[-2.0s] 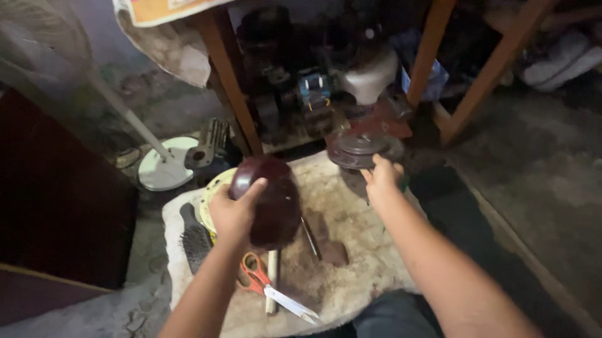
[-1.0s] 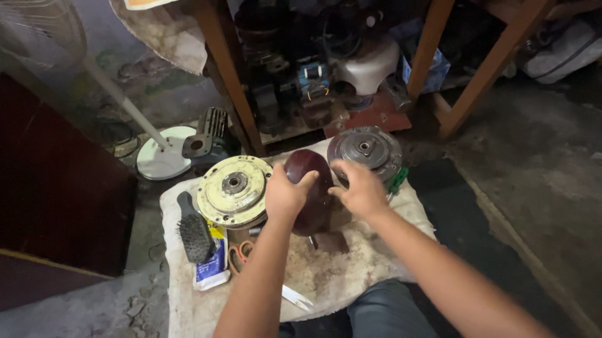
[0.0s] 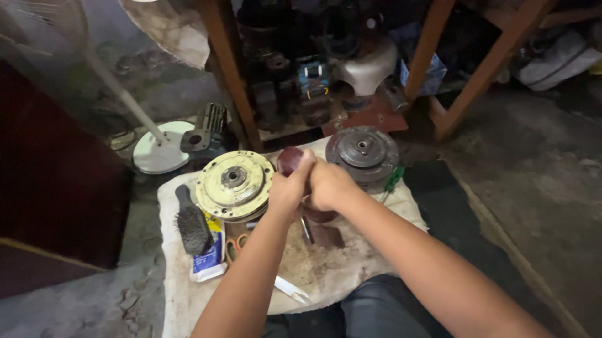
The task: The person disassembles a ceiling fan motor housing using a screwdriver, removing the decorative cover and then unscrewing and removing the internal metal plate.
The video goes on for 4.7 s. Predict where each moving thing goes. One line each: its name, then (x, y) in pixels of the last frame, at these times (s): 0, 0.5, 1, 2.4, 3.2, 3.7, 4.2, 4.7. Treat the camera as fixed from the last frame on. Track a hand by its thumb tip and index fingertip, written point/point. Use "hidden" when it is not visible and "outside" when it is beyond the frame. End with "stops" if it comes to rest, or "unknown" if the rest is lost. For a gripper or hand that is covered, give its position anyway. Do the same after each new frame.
maroon bowl-shaped fan cover: (303, 184) (307, 188) (304, 186) (319, 179) stops
left hand: (310, 157)/(289, 174) (317, 153)/(301, 162) (308, 157)/(299, 155) (334, 175)/(313, 156) stops
right hand: (302, 204)/(310, 156) (309, 193)/(302, 173) (330, 187)/(325, 178) (306, 182)/(309, 176) (309, 181)/(308, 175) (306, 185)/(311, 176) stops

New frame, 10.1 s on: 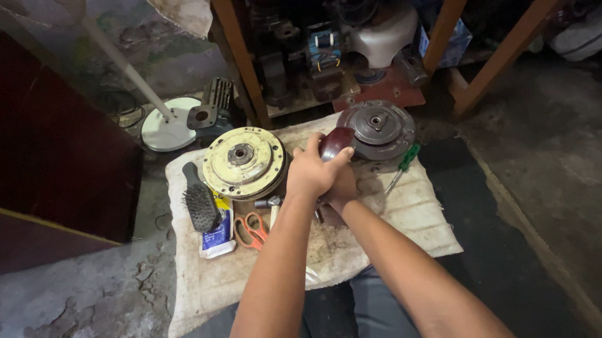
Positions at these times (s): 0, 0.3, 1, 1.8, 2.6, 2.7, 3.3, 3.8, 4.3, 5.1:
maroon bowl-shaped fan cover: (333, 155) (332, 155) (332, 155) (335, 157) (336, 157) (335, 156) (335, 158) (331, 155) (332, 156) (303, 164)
brown piece of sandpaper: (332, 216) (332, 216) (332, 216) (332, 216) (332, 216) (332, 216) (332, 216) (332, 216) (332, 216) (342, 190)
left hand: (351, 152)/(319, 134) (351, 153)/(320, 136) (350, 154)/(319, 136) (355, 156)/(322, 136) (354, 156)/(324, 137) (353, 157)/(322, 136) (352, 158)/(322, 140) (347, 157)/(316, 139) (352, 157)/(320, 136) (305, 167)/(281, 148)
right hand: (312, 171)/(318, 167) (313, 162)/(313, 160) (315, 169)/(320, 162) (313, 169)/(317, 157) (320, 162)/(320, 157) (318, 165)/(325, 158) (315, 166)/(312, 161) (309, 174)/(315, 158) (310, 165)/(306, 155) (337, 210)/(333, 191)

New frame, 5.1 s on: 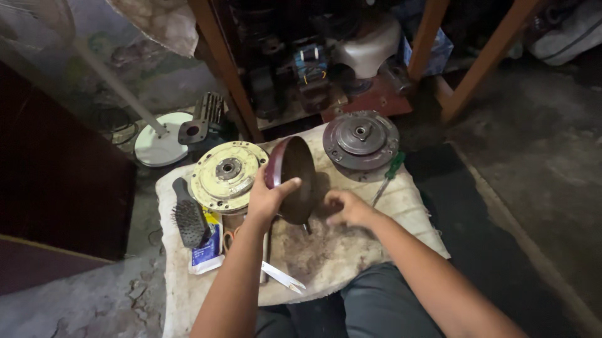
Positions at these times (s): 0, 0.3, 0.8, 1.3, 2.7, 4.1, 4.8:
maroon bowl-shaped fan cover: (293, 179) (309, 189) (313, 195) (311, 194) (326, 184) (320, 182) (321, 184)
brown piece of sandpaper: (331, 205) (361, 181) (355, 179) (332, 202) (332, 214) (298, 220) (298, 216)
left hand: (294, 183)/(271, 165) (273, 187)/(272, 184) (285, 206)/(268, 207) (283, 212)/(273, 196) (317, 164)/(302, 137) (307, 164)/(293, 160) (297, 169)/(287, 166)
right hand: (330, 223)/(326, 205) (357, 186)/(355, 174) (348, 182)/(353, 174) (343, 215)/(337, 205) (340, 228)/(329, 218) (305, 228)/(296, 213) (295, 215)/(286, 208)

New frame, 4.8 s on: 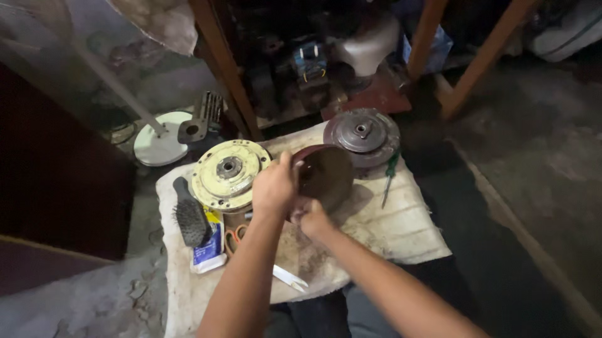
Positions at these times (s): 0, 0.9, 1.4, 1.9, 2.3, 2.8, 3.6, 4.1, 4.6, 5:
maroon bowl-shaped fan cover: (321, 180) (323, 185) (333, 174) (337, 168) (330, 173) (322, 177) (331, 175) stops
brown piece of sandpaper: (297, 212) (325, 206) (347, 185) (344, 184) (341, 183) (333, 187) hidden hidden hidden hidden
left hand: (297, 165)/(287, 162) (336, 173)/(310, 159) (312, 162)/(310, 143) (333, 162)/(324, 135) (321, 162)/(310, 140) (310, 163)/(301, 146) (318, 161)/(308, 143) (317, 163)/(308, 144) (313, 162)/(303, 145) (320, 164)/(309, 145)
right hand: (295, 212)/(286, 204) (326, 226)/(314, 214) (337, 220)/(338, 191) (307, 220)/(296, 198) (341, 192)/(338, 185) (335, 204)/(333, 192) (321, 222)/(327, 191) (323, 236)/(312, 219) (316, 232)/(301, 214) (324, 225)/(322, 215)

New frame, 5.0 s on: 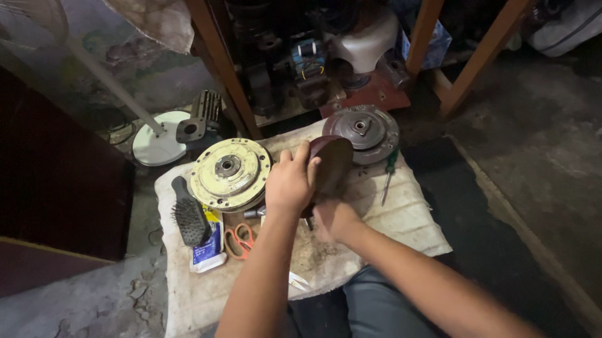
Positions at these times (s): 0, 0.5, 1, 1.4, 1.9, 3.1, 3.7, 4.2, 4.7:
maroon bowl-shaped fan cover: (326, 171) (329, 171) (325, 170) (319, 171) (302, 174) (323, 172) (316, 171) stops
brown piece of sandpaper: hidden (340, 188) hidden hidden hidden (321, 190) (333, 183) hidden hidden
left hand: (317, 159)/(305, 140) (317, 156)/(308, 138) (305, 156)/(298, 138) (306, 161)/(295, 143) (282, 177)/(268, 152) (326, 152)/(316, 148) (308, 161)/(308, 143) (305, 159)/(297, 143) (305, 162)/(300, 148)
right hand: (322, 221)/(319, 211) (339, 209)/(332, 191) (314, 217)/(312, 216) (323, 210)/(324, 204) (328, 207)/(320, 181) (319, 222)/(312, 193) (322, 211)/(324, 186) (300, 226)/(294, 206) (306, 219)/(285, 209)

